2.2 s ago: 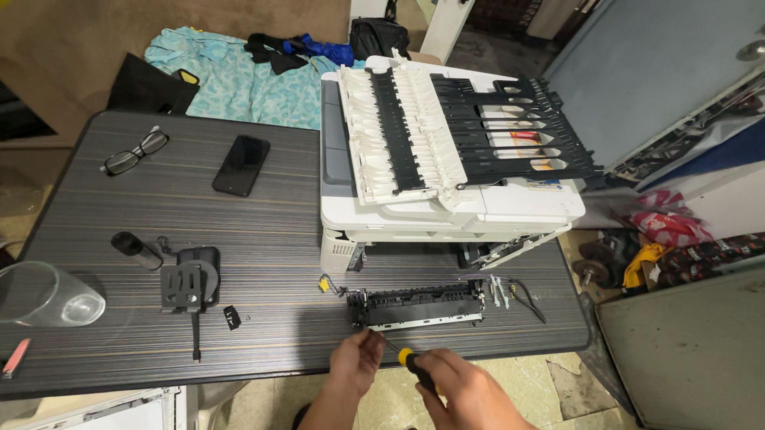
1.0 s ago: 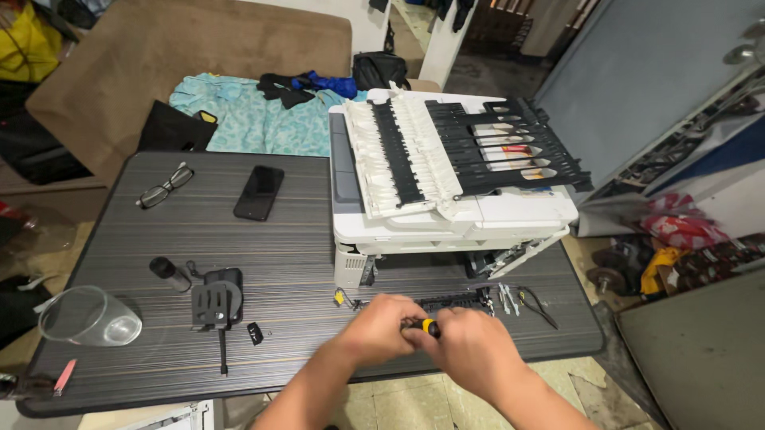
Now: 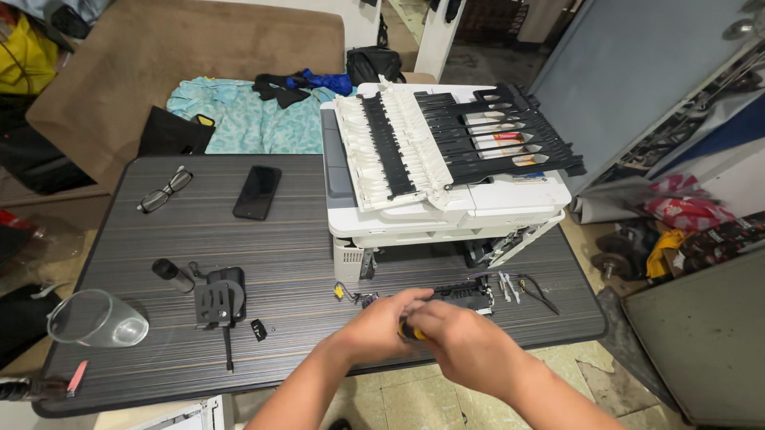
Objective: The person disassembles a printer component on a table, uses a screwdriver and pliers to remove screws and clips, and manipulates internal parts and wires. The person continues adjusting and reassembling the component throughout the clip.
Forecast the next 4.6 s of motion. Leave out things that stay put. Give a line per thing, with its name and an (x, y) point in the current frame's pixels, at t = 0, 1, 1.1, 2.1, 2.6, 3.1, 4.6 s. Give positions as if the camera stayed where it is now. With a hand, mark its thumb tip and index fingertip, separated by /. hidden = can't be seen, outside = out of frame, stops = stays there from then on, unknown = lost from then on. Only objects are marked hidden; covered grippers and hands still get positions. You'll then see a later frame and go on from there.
yellow and black screwdriver: (412, 330) (412, 328) (415, 323) (404, 320) (405, 324) (362, 304) (314, 321)
left hand: (420, 348)/(427, 297) (413, 345)/(425, 293) (409, 341)/(422, 299) (388, 341)/(404, 294) (364, 329)/(389, 308) (334, 324)/(318, 305) (367, 355)/(356, 349)
right hand: (422, 344)/(405, 312) (412, 347)/(410, 310) (409, 339)/(426, 320) (411, 338)/(413, 319) (406, 332)/(425, 328) (382, 328)/(384, 302) (461, 351)/(463, 343)

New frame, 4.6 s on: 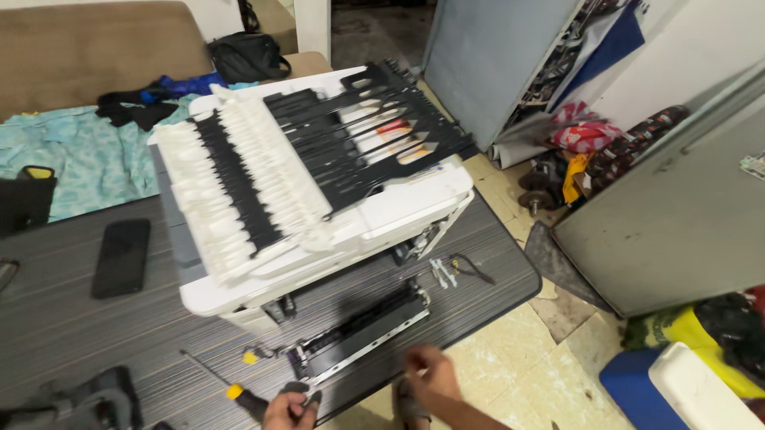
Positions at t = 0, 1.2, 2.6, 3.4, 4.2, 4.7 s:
black printer fuser assembly: (361, 333) (378, 326) (401, 307) (381, 324) stops
white plastic clip: (447, 272) (453, 270) hidden (479, 275) stops
left hand: (314, 399)/(301, 398) (411, 330)/(401, 316) (417, 305)/(403, 276) (415, 323)/(410, 318) (415, 313)/(413, 307) (415, 313)/(415, 307)
right hand: (409, 366)/(409, 356) (455, 282)/(456, 283) (461, 279)/(460, 273) (430, 309)/(427, 299) (430, 307)/(424, 302) (428, 305)/(422, 294)

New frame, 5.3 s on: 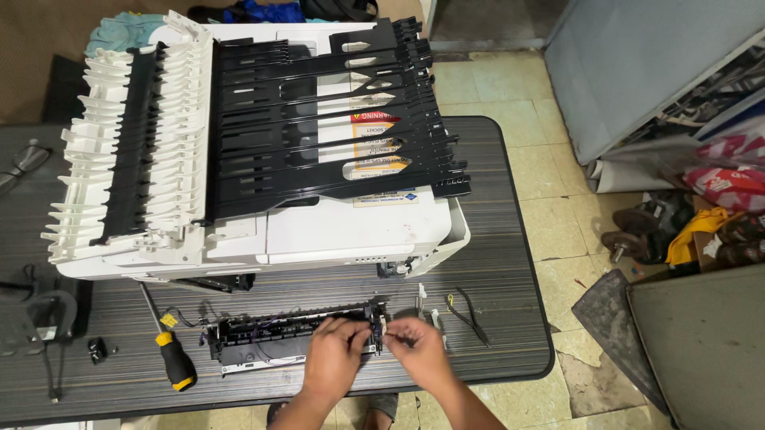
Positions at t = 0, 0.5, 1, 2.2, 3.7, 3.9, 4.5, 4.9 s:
black printer fuser assembly: (296, 337) (296, 339) (297, 338) (298, 336) (270, 338) (261, 342) (242, 349) (240, 349)
left hand: (365, 332)/(363, 327) (364, 337)/(361, 331) (358, 334)/(354, 328) (357, 328)/(355, 326) (198, 355)/(203, 347) (197, 354)/(202, 347) (198, 352)/(202, 354) (197, 354)/(200, 355)
right hand: (384, 338)/(386, 325) (379, 324)/(378, 326) (379, 338)/(378, 327) (383, 330)/(383, 324) (211, 382)/(207, 352) (202, 385)/(202, 350) (198, 375)/(200, 359) (197, 385)/(198, 360)

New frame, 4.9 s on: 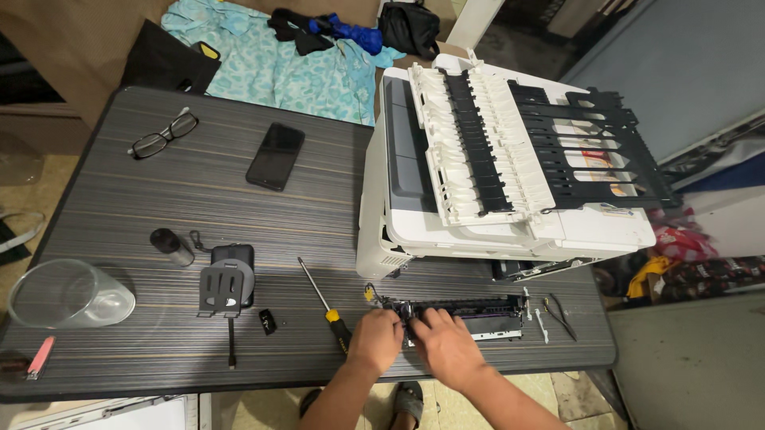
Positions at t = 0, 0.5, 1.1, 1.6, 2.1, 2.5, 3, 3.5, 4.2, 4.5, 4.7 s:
right hand: (422, 346)/(415, 326) (428, 340)/(416, 329) (426, 339)/(419, 323) (429, 346)/(416, 328) (428, 339)/(417, 318) (431, 346)/(420, 320) (432, 339)/(425, 333) (420, 364)/(416, 320) (429, 357)/(423, 316) (436, 348)/(424, 318) (436, 346)/(422, 316)

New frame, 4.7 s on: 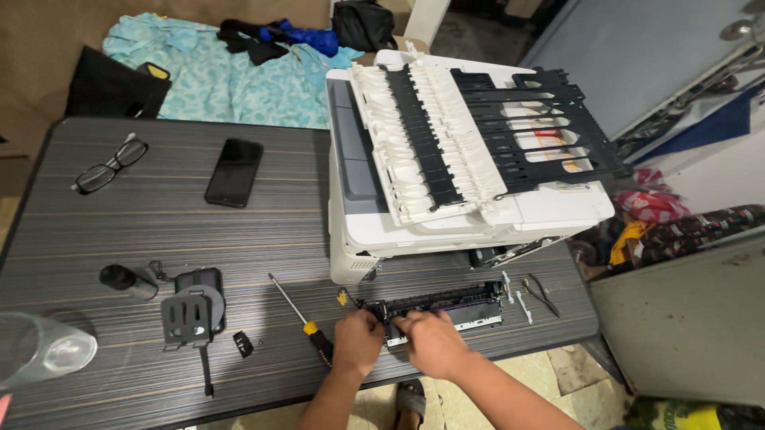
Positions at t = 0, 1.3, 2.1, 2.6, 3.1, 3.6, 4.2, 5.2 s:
right hand: (413, 347)/(397, 319) (385, 325)/(403, 303) (373, 359)/(389, 327) (378, 349)/(396, 314) (405, 344)/(411, 327) (394, 346)/(397, 314) (393, 349)/(399, 315) (403, 340)/(392, 311)

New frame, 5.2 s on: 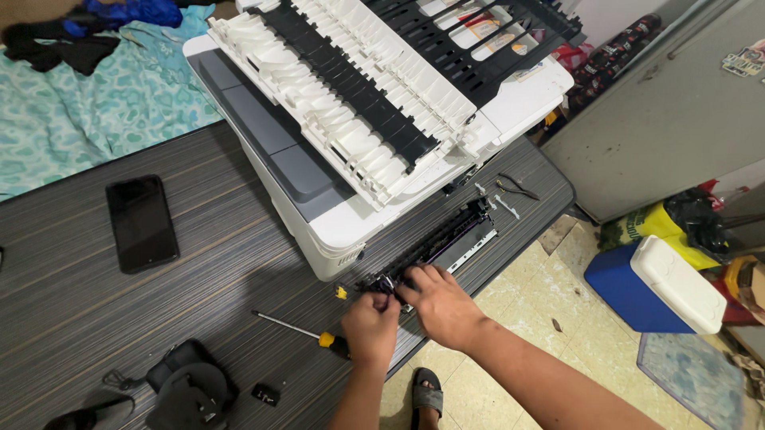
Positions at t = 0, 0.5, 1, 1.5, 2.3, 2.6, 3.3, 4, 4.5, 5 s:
left hand: (393, 298)/(384, 302) (389, 299)/(385, 302) (387, 300)/(384, 302) (387, 299)/(384, 301) (390, 296)/(384, 298) (390, 298)/(385, 302) (386, 299)/(383, 300) (390, 299)/(384, 302) (391, 299)/(387, 302) (377, 303)/(372, 303)

